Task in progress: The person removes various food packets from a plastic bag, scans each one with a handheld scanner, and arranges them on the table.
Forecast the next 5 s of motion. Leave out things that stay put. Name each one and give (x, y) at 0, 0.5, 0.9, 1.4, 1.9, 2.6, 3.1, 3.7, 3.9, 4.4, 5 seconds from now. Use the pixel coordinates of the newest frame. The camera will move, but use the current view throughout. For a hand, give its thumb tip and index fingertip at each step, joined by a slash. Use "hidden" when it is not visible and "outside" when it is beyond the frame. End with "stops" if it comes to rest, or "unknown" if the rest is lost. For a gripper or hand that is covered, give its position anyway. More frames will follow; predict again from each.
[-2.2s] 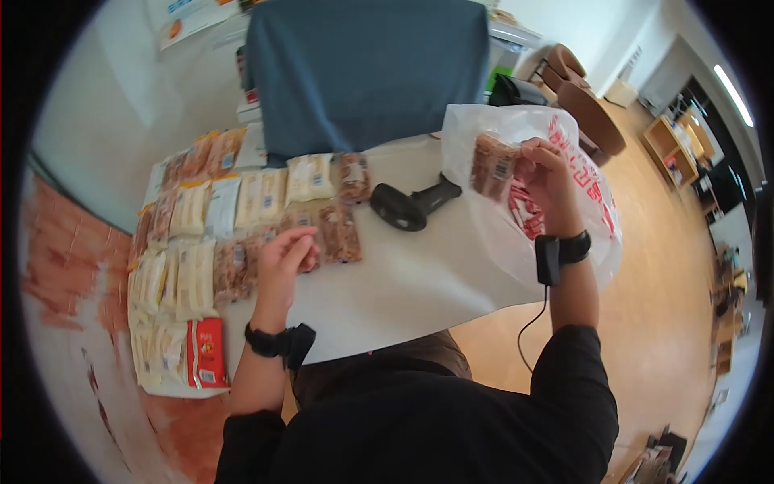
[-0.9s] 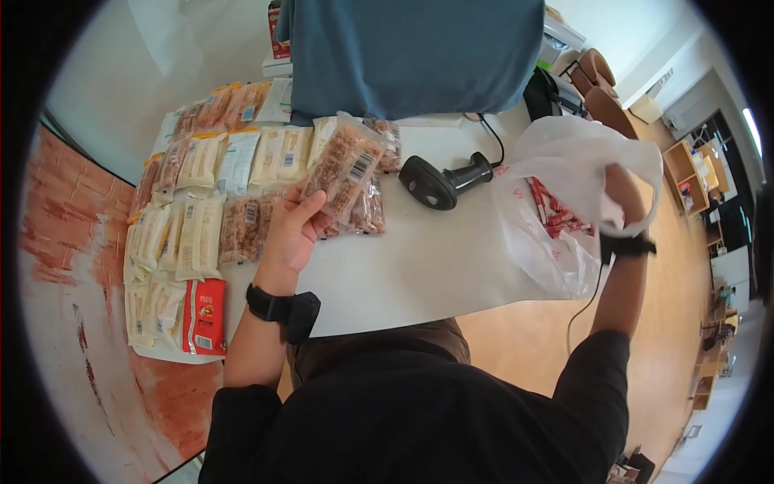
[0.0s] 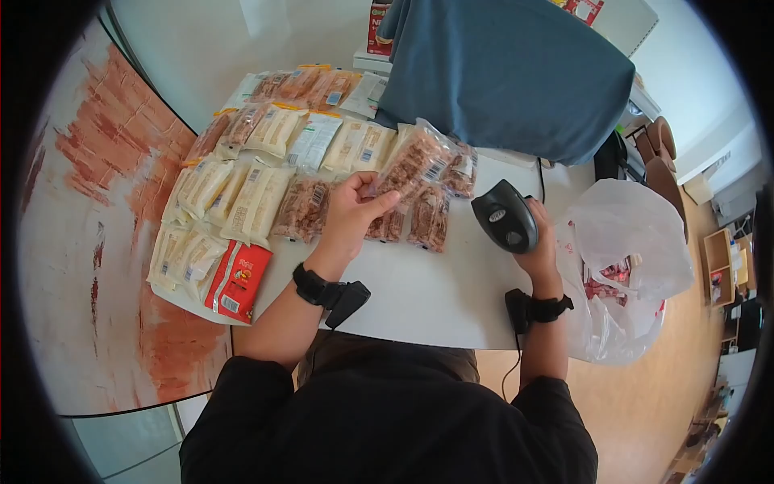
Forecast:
clear packet of brown snack: (415, 163) (429, 184) (429, 187) (429, 187) (401, 152) (296, 131) stops
black handheld barcode scanner: (509, 219) (489, 234) (489, 232) (498, 220) (506, 209) stops
white plastic bag with red print: (619, 269) (619, 269) (619, 269) (619, 269) (619, 269) (619, 269) (619, 269) (614, 265) (611, 260) (603, 263) (596, 257)
left hand: (395, 194)/(385, 178) (404, 210)/(395, 184) (407, 212)/(398, 187) (406, 213)/(398, 187) (383, 184)/(373, 170) (288, 136)/(282, 141) (391, 186)/(394, 179) (378, 187)/(383, 183) (380, 189)/(386, 184) stops
right hand: (507, 231)/(510, 207) (491, 237)/(493, 216) (490, 237)/(494, 214) unknown

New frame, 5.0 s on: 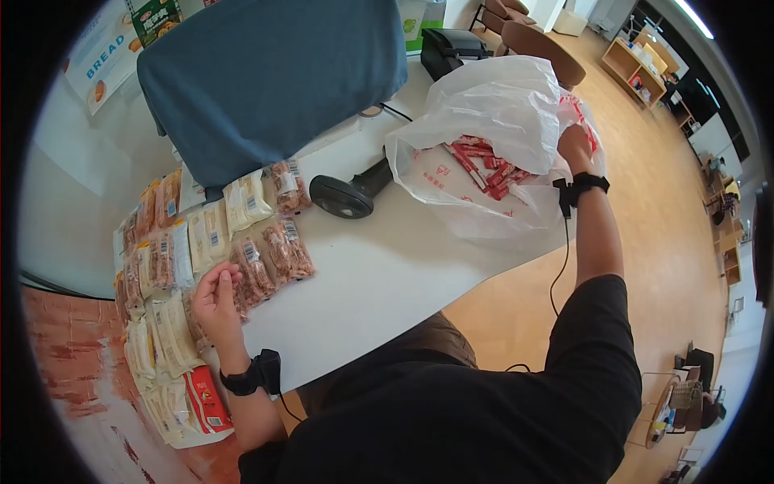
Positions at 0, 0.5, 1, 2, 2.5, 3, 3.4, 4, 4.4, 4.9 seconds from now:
black handheld barcode scanner: (351, 194) (351, 194) (351, 194) (347, 190) (317, 232) (312, 241) (307, 243) (303, 243) (304, 239) (330, 197)
pale yellow bread packet: hidden (525, 176) (408, 195) (224, 241) (219, 232) (246, 235) (245, 237) (243, 236) (236, 231) (191, 255)
left hand: (223, 273)/(226, 262) (225, 277)/(227, 265) (247, 276)/(250, 265) (217, 272)/(214, 255) (218, 272)/(214, 255) (239, 276)/(234, 260) (239, 276)/(232, 258) (237, 275)/(233, 257) (229, 273)/(226, 256) (182, 276)/(183, 265)
right hand: (560, 136)/(563, 136) (549, 147)/(551, 147) (430, 149)/(436, 155) (374, 190)/(347, 170) (323, 233)/(307, 216) (317, 241)/(302, 220) (315, 241)/(300, 223) (316, 242)/(299, 221) (324, 234)/(305, 218) (359, 193)/(335, 173)

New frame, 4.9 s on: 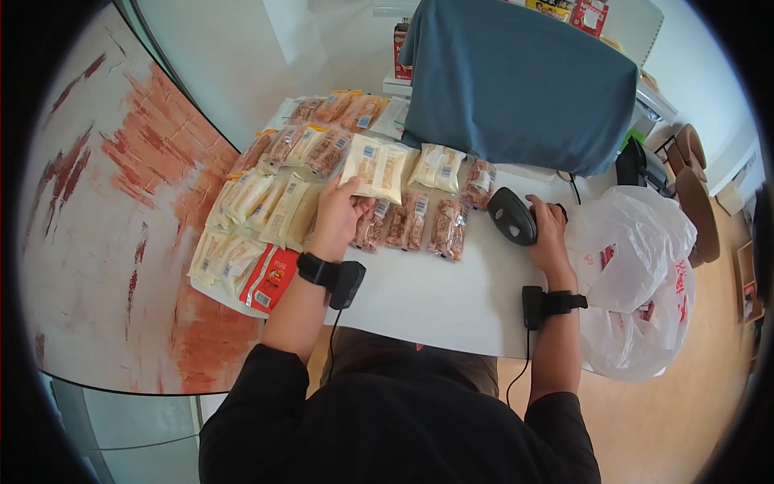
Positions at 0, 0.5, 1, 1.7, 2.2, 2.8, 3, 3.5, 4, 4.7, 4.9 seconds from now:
white plastic bag with red print: (629, 278) (629, 278) (629, 278) (633, 278) (652, 277) (631, 283) (631, 276) (636, 285) (630, 285) stops
pale yellow bread packet: (375, 168) (365, 151) stops
red stick sachet: hidden hidden hidden hidden hidden hidden hidden hidden hidden (572, 255) (493, 234)
red stick sachet: hidden hidden hidden hidden hidden hidden hidden hidden hidden (585, 261) (511, 241)
left hand: (355, 177)/(360, 170) (345, 154)/(349, 155) (384, 189)/(384, 172) (560, 277)/(566, 274) (607, 287)/(628, 259) (618, 217)/(618, 221) (592, 193)/(591, 199) (574, 266)/(605, 243) (509, 290)/(534, 266) (436, 234)/(445, 233) (445, 247)/(454, 245)
right hand: (533, 231)/(528, 203) (551, 210)/(552, 206) (558, 215)/(558, 190) (625, 322)/(622, 302) (716, 239)/(732, 219) (687, 254)/(683, 246) (708, 254)/(712, 245) (642, 354)/(643, 347) (635, 306)/(634, 296) (569, 256)/(564, 258) (498, 228)/(492, 226)

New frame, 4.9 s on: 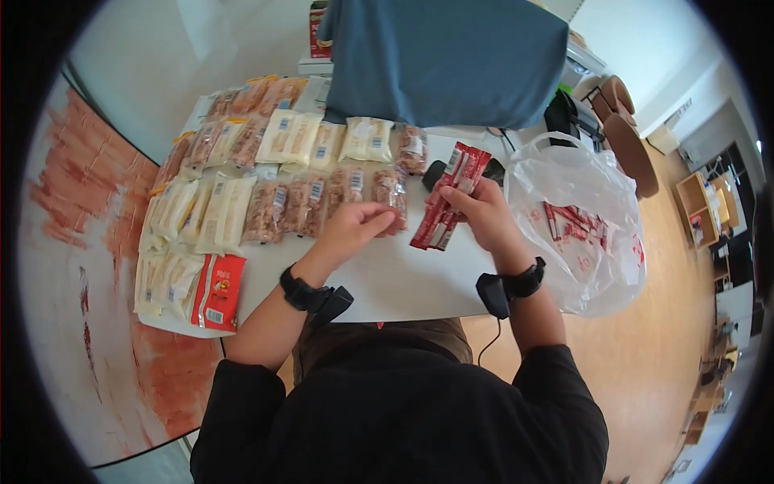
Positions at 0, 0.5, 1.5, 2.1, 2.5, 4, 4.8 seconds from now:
black handheld barcode scanner: (437, 177) (437, 177) (437, 177) (437, 177) (456, 184) hidden (445, 190)
red stick sachet: (440, 196) (406, 180) (401, 193) (386, 181) (360, 150) (377, 170) (286, 155)
red stick sachet: (461, 200) (448, 187) (461, 193) (540, 208) (545, 223) stops
left hand: (392, 218)/(399, 215) (383, 212)/(385, 200) (382, 215)/(386, 189) (367, 192)/(370, 178) (342, 176)/(351, 165) (360, 191)/(357, 167) (267, 186)/(271, 167)
right hand: (445, 189)/(437, 188) (436, 163)/(423, 167) (448, 172)/(434, 167) (529, 201)/(535, 191) (479, 193)/(464, 168) unknown

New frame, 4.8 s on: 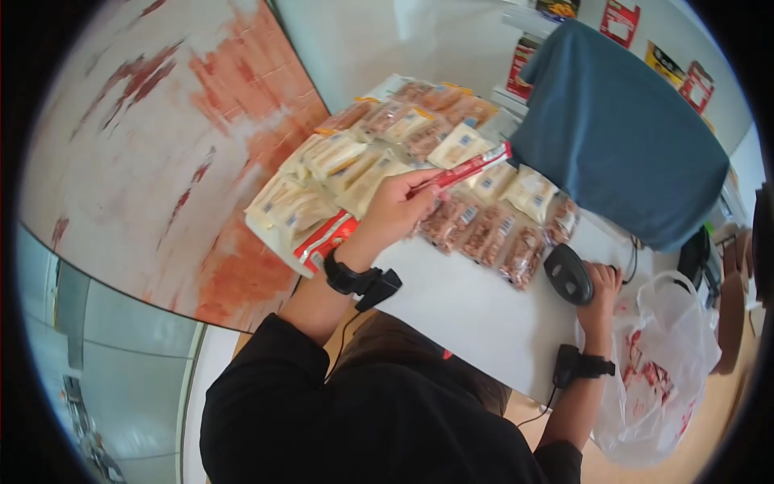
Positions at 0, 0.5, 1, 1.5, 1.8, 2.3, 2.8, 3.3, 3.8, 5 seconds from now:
black handheld barcode scanner: (573, 275) (569, 281) (573, 270) (571, 270) (571, 270) (571, 270) (571, 270) (582, 268) (551, 275) (538, 280)
red stick sachet: (462, 171) (347, 156) (364, 171) stops
red stick sachet: (633, 351) (633, 351) (633, 351) (633, 348) (634, 347) (590, 275) (515, 204) (502, 190) (512, 201) (516, 208)
left hand: (436, 188)/(445, 174) (332, 164)/(334, 157) (455, 209)/(460, 191) (520, 236)/(526, 230) (519, 238)/(526, 234) (524, 255)/(533, 254) (515, 227)/(515, 224) (503, 204)/(506, 202) (512, 213)/(513, 207) (513, 219)/(516, 212)
right hand: (584, 285)/(586, 262) (588, 303)/(580, 264) (588, 294)/(588, 259) (640, 334)/(642, 319) (631, 362)/(635, 362) (590, 282)/(585, 265) (592, 285)/(594, 261) (585, 284)/(587, 260) (558, 276)/(563, 263) (547, 280)/(551, 264)

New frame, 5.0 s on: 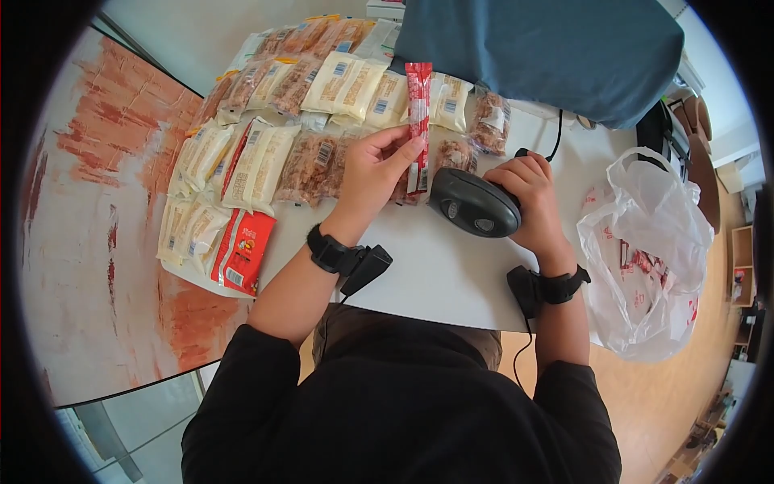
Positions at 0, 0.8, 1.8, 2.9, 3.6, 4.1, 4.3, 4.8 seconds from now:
black handheld barcode scanner: (480, 202) (543, 161) (535, 184) stops
red stick sachet: (418, 128) (410, 124) (232, 155) (225, 158) stops
red stick sachet: hidden hidden hidden hidden (627, 257) (498, 168) (456, 154) (423, 113)
left hand: (421, 141)/(423, 131) (410, 134)/(415, 123) (223, 161)/(219, 154) (340, 124)/(356, 119) (352, 131)/(365, 125) (484, 196)/(494, 185) (466, 172)/(470, 171) (430, 134)/(434, 115)
right hand: (492, 201)/(490, 181) (560, 184)/(557, 155) (575, 182)/(559, 157) (622, 229)/(617, 228) (633, 278)/(638, 275) (535, 200)/(541, 186) (484, 191)/(491, 171) (561, 200)/(542, 171)

